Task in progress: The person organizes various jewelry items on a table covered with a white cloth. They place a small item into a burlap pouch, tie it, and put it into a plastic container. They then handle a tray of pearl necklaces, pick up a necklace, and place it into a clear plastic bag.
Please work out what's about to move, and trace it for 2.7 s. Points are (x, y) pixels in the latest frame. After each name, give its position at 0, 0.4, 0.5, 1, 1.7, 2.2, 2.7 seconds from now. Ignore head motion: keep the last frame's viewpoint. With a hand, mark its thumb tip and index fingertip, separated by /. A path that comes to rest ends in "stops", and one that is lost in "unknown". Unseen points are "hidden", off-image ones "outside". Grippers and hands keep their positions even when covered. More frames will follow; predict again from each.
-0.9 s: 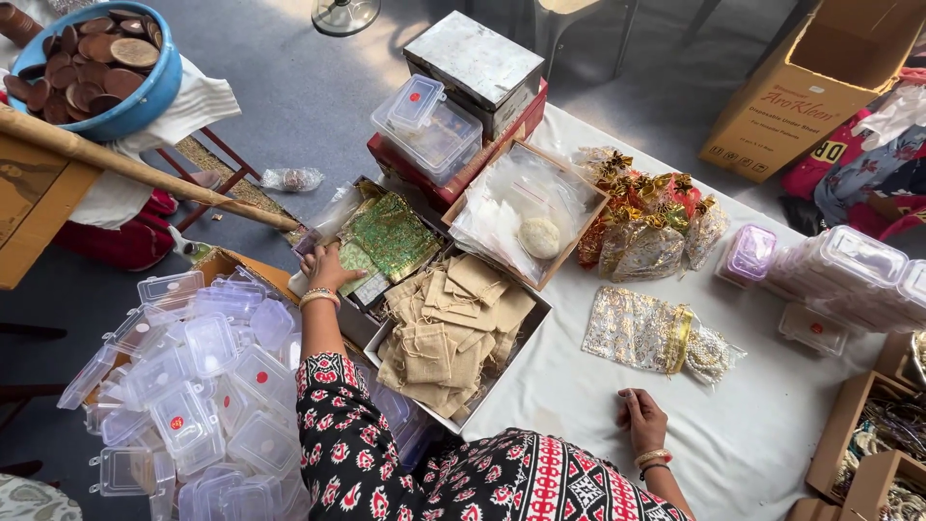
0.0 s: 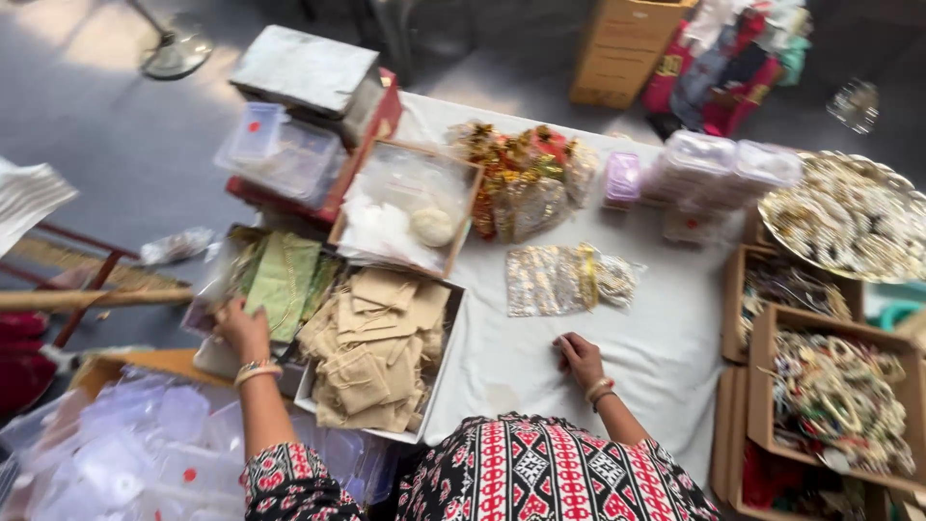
clear plastic packet of pearls: (616, 281) (616, 281) (616, 281) (609, 268) (650, 318) (654, 325) (626, 307)
left hand: (256, 305)/(243, 297) (472, 280)/(474, 273) (537, 291)/(543, 277) (593, 290)/(586, 280) (591, 297)/(585, 294) (593, 287)/(585, 290) (592, 287)/(590, 285)
right hand: (561, 340)/(554, 344) (611, 324)/(605, 324) (633, 304)/(636, 302) (608, 269)/(640, 247) (659, 325)/(675, 318) (667, 330)/(672, 318) (634, 305)/(640, 294)

